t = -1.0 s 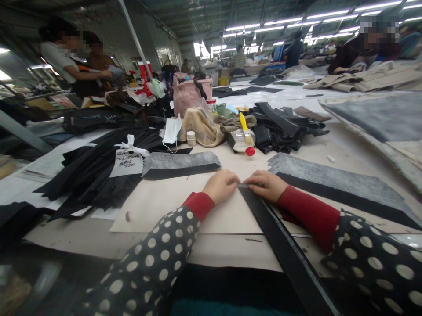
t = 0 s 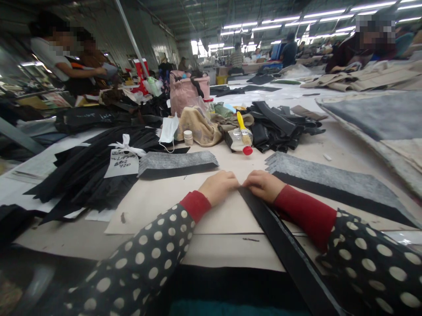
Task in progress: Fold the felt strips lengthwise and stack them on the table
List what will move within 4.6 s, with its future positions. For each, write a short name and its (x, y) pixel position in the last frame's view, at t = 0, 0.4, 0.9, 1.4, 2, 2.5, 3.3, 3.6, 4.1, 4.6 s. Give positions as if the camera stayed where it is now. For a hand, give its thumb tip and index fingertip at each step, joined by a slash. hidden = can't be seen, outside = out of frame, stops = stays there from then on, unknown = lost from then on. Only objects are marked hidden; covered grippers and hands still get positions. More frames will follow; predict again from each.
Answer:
left hand: (232, 187)/(238, 189) (243, 189)/(246, 181) (243, 191)/(248, 186) (245, 191)/(247, 191) (246, 193)/(252, 190) (250, 191)/(251, 190) (251, 188)/(255, 187) (251, 185)/(255, 187) stops
right hand: (252, 188)/(243, 189) (252, 189)/(242, 188) (257, 187)/(251, 184) (260, 188)/(251, 190) (267, 183)/(255, 185) (265, 189)/(257, 192) (257, 191)/(259, 192) (258, 182)/(261, 188) (258, 189)/(256, 194) (253, 190)/(257, 196)

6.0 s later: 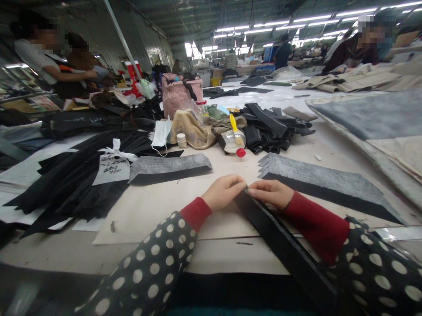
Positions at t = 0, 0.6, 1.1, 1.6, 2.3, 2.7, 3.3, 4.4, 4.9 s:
black felt strip with folded edge: (282, 241) (283, 240) (280, 231) (281, 230) (269, 229) (264, 188) (263, 117) hidden hidden
grey and black felt strip: hidden hidden hidden hidden hidden hidden (299, 171) (321, 186) hidden
left hand: (246, 185)/(245, 190) (248, 186)/(245, 191) (238, 172)/(237, 183) (237, 176)/(233, 180) (237, 176)/(235, 177) (215, 157)/(217, 158) (227, 173)/(230, 171) (279, 185)/(276, 178) (278, 185)/(276, 177)
right hand: (248, 192)/(245, 196) (245, 189)/(251, 199) (254, 181)/(256, 189) (257, 181)/(258, 188) (247, 192)/(247, 196) (283, 195)/(274, 193) unknown

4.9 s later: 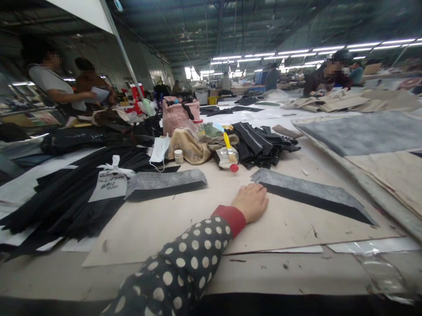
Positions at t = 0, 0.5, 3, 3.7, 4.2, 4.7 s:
black felt strip with grey backing: (166, 183) (166, 183) (72, 159) (233, 250) (242, 210) (239, 214)
left hand: (268, 199)/(267, 191) (224, 194)/(226, 193) (46, 177)/(32, 164) (224, 276)/(236, 246) (193, 210)/(197, 197) (194, 217)/(198, 203)

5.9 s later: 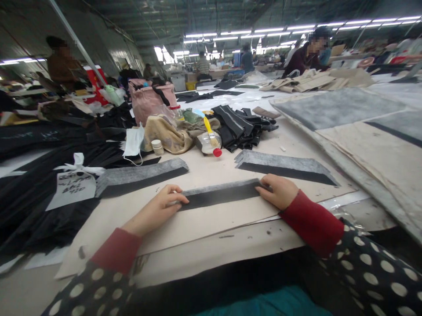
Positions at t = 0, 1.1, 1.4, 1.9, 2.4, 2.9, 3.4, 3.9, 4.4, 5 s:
left hand: (179, 205)/(188, 204) (259, 190)/(262, 192) (258, 193)/(267, 193) (261, 194)/(269, 195) (260, 194)/(270, 194) (256, 192)/(266, 191) (260, 195)/(270, 191) (259, 195)/(269, 191) (258, 195)/(268, 191) (254, 190)/(259, 191)
right hand: (258, 187)/(263, 191) (269, 186)/(262, 186) (273, 181)/(269, 182) (268, 183)/(270, 187) (272, 189)/(270, 190) (273, 192)/(267, 192) (280, 196)/(269, 194) (272, 190)/(258, 187) (270, 189)/(256, 183) (266, 187)/(251, 183)

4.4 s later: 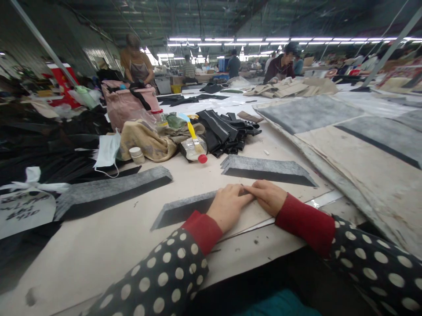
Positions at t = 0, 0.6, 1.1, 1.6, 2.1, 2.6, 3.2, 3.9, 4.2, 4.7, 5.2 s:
grey and black felt strip: (200, 197) (199, 197) (198, 198) (197, 199) (195, 199) (197, 197) (233, 192) (234, 188) (233, 190) (227, 192) (221, 193)
black felt strip with grey backing: (199, 205) (199, 205) (197, 205) (195, 205) (232, 197) (233, 199) (233, 200) (233, 198) (232, 199) (225, 201) (221, 202)
left hand: (245, 202)/(254, 197) (241, 198)/(246, 198) (235, 191)/(239, 188) (235, 193)/(235, 187) (232, 191)/(232, 188) (230, 188)/(236, 186) (231, 191)/(237, 193) (227, 189)/(233, 188) (227, 190)/(233, 190) (220, 192)/(228, 190) (213, 195)/(220, 195)
right hand: (257, 195)/(243, 190) (253, 193)/(238, 189) (255, 195)/(247, 195) (241, 184)/(243, 187) (242, 183)/(242, 186) (247, 187)/(240, 185) (250, 190)/(242, 193) (252, 190)/(240, 184) (250, 192)/(236, 190) (235, 197)/(239, 197) (233, 196)/(225, 195)

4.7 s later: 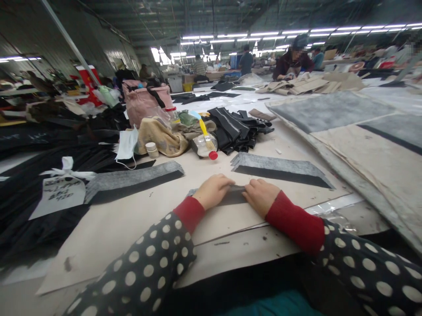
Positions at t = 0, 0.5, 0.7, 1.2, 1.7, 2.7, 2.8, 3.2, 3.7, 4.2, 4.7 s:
grey and black felt strip: (236, 188) (231, 189) (229, 191) (219, 190) (213, 190) (206, 194) (207, 195) (213, 193) (246, 225) (249, 232) (250, 234)
black felt strip with grey backing: (235, 197) (231, 198) (229, 199) (221, 199) (215, 200) (207, 202) (207, 202) (213, 200) (242, 231) (243, 235) (244, 237)
left hand: (229, 187)/(238, 186) (222, 190)/(230, 191) (222, 190)/(230, 191) (207, 191)/(215, 189) (199, 193)/(207, 187) (197, 197)/(202, 198) (199, 198)/(202, 198) (202, 200)/(205, 195) (201, 192)/(203, 174) (204, 189)/(211, 186) (200, 190)/(209, 189)
right hand: (244, 193)/(248, 193) (243, 192)/(234, 191) (234, 194)/(235, 194) (232, 193)/(222, 188) (219, 196)/(222, 195) (213, 197)/(211, 200) (213, 197)/(211, 199) (225, 199)/(224, 196) (239, 210)/(236, 207) (219, 188)/(215, 186) (222, 188)/(214, 188)

